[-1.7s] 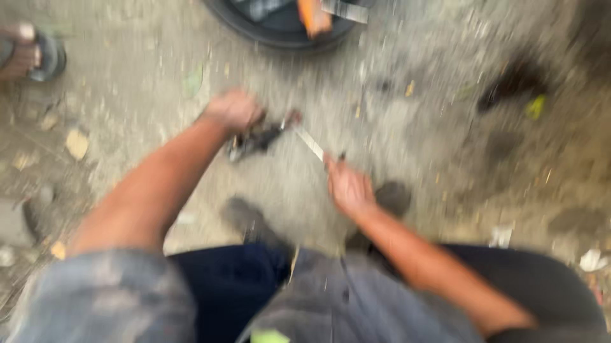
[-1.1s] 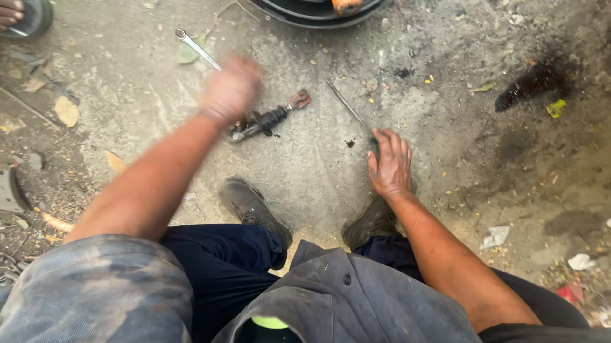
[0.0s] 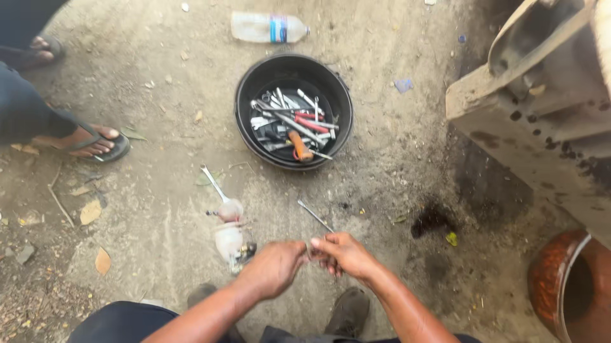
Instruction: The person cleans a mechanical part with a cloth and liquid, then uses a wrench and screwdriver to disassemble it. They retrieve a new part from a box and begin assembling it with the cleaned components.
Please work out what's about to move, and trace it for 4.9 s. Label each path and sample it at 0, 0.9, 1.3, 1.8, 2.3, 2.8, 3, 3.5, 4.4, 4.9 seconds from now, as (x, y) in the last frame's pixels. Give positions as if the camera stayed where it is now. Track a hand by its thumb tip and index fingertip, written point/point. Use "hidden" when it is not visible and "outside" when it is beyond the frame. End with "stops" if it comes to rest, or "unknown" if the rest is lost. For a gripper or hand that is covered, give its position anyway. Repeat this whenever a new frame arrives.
old master cylinder with dirty white reservoir: (244, 253) (250, 254) (249, 261) (250, 262) (267, 246) (279, 246) (266, 242) (275, 242) (277, 240) (268, 241)
left hand: (306, 259)/(297, 257) (308, 264)/(304, 253) (305, 269)/(302, 261) (304, 271)/(303, 263) (304, 263)/(309, 249) (303, 265)/(303, 267) (303, 256)/(301, 255) (304, 257)/(302, 258) (305, 261)/(300, 261) (304, 256)/(302, 252)
right hand: (317, 240)/(317, 255) (325, 252)/(320, 251) (320, 257)/(320, 251) (318, 264)/(317, 255) (317, 269)/(305, 239) (306, 277)/(320, 246) (318, 262)/(312, 226) (312, 264)/(310, 228) (310, 269)/(317, 239) (315, 261)/(316, 233)

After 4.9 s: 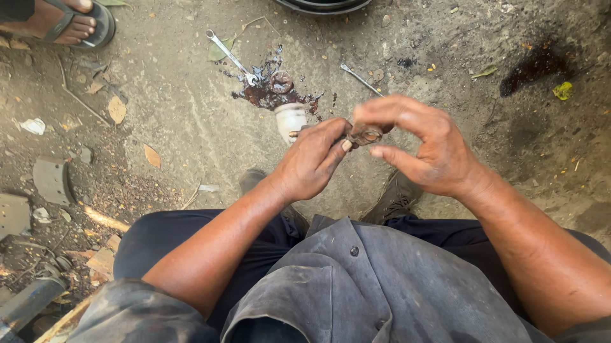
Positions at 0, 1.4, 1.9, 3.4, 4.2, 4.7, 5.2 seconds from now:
old master cylinder with dirty white reservoir: (300, 131) (295, 151) (293, 149) stops
rusty clevis fork: (366, 134) (378, 142) (379, 146) (377, 141) (375, 142) (372, 148) (377, 142)
left hand: (350, 145)/(348, 138) (356, 159)/(353, 151) (354, 157)/(351, 150) (354, 153)/(349, 150) stops
right hand: (367, 155)/(366, 116) (366, 152)/(370, 136) (366, 155)/(368, 140) (363, 158)/(366, 133) (364, 154)/(371, 143) (366, 159)/(360, 140) (359, 154)/(364, 137)

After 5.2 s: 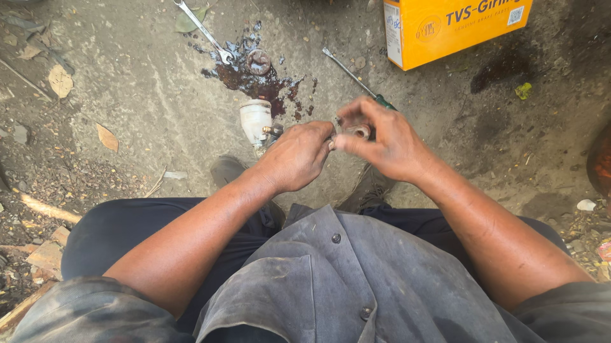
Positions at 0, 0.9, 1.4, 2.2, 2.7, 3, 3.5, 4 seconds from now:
right hand: (339, 145)/(344, 127) (339, 149)/(340, 135) (342, 141)/(345, 129) (344, 148)/(345, 137) (343, 141)/(344, 124) (344, 134)/(344, 125) (346, 146)/(342, 129) (350, 153)/(345, 133)

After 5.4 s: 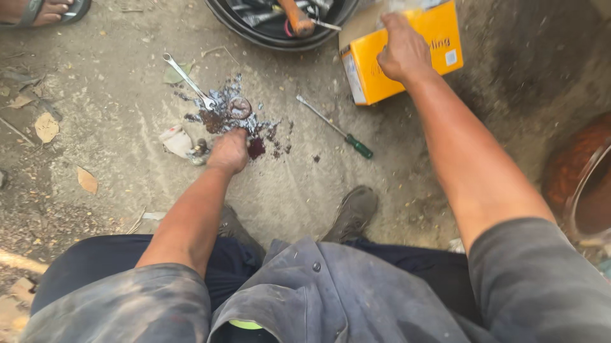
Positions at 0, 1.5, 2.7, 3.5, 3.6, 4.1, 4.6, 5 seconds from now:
yellow TVS-Girling cardboard box: (401, 55) (417, 117) (414, 102) (426, 120) (428, 124) (447, 153) stops
clear plastic bag: (411, 6) (471, 98) (559, 118) (498, 144) (459, 167) (444, 182) (372, 92) (388, 65)
new master cylinder with yellow cap: hidden (423, 122) (458, 114) (381, 112) (365, 120) (365, 144) (575, 80) (604, 86)
left hand: (246, 140)/(247, 134) (382, 119)/(375, 121) (383, 129)/(376, 123) (348, 115)/(348, 127) (335, 120)/(337, 131) (307, 107)/(316, 121) (254, 108)/(270, 127) (312, 67)/(327, 77)
right hand: (379, 49)/(376, 10) (443, 133)/(444, 129) outside (565, 213)/(594, 168) (509, 202)/(529, 155) (426, 145)/(434, 103) (599, 117)/(599, 104) outside

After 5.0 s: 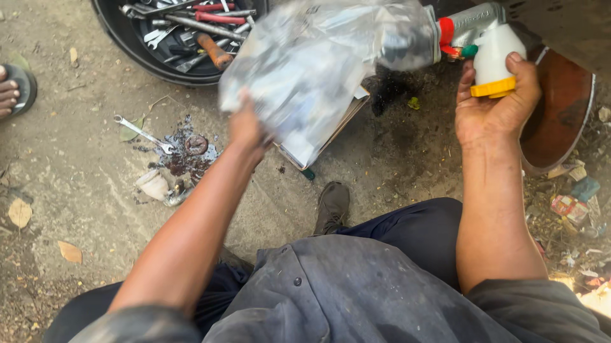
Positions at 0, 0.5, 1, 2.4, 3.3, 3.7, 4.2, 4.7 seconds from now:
rusty clevis fork: hidden hidden hidden (252, 199) (243, 186) (256, 190) (276, 174) (301, 118)
clear plastic bag: (310, 71) (311, 55) (361, 50) (351, 42) stops
new master cylinder with yellow cap: (477, 40) (487, 56) (438, 78) (257, 140) (231, 136) (230, 137) (219, 134) (166, 126)
left hand: (246, 91)/(265, 96) (225, 53)/(224, 49) (364, 42)/(331, 19) (244, 136)/(273, 141) (210, 131)/(253, 132) (211, 136)/(249, 130) (202, 132)/(226, 121) (169, 123)/(190, 104)
right hand: (518, 60)/(505, 48) (518, 69)/(532, 52) (470, 82)/(491, 53) (293, 144)/(287, 143) (293, 156)/(289, 158) (263, 196)/(271, 166) (281, 165)/(283, 151) (321, 124)/(311, 104)

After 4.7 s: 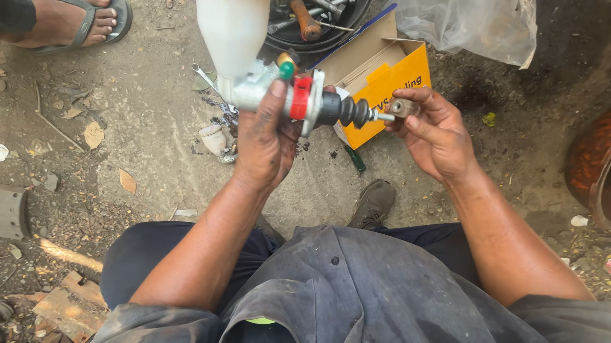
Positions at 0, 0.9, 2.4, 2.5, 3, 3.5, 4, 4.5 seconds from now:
old master cylinder with dirty white reservoir: (220, 148) (220, 148) (220, 148) (220, 148) (232, 158) (242, 183) (241, 186) (272, 151)
rusty clevis fork: (401, 109) (399, 117) hidden (325, 171) stops
new master cylinder with yellow cap: (267, 88) (270, 96) (397, 176) (391, 173) (372, 184) (372, 178) (371, 181) (376, 166)
left hand: (275, 85)/(292, 70) (291, 99)/(303, 80) (322, 179)/(325, 128) (265, 114)/(245, 88) (222, 144)/(203, 138) (239, 193)/(234, 166) (245, 182)/(248, 172) (282, 135)/(283, 139)
right hand: (408, 119)/(403, 95) (399, 124)/(393, 107) (407, 140)/(384, 130) (401, 145)/(385, 130) (379, 162)/(360, 147) (384, 151)/(358, 146) (381, 155)/(358, 144) (387, 141)/(364, 122)

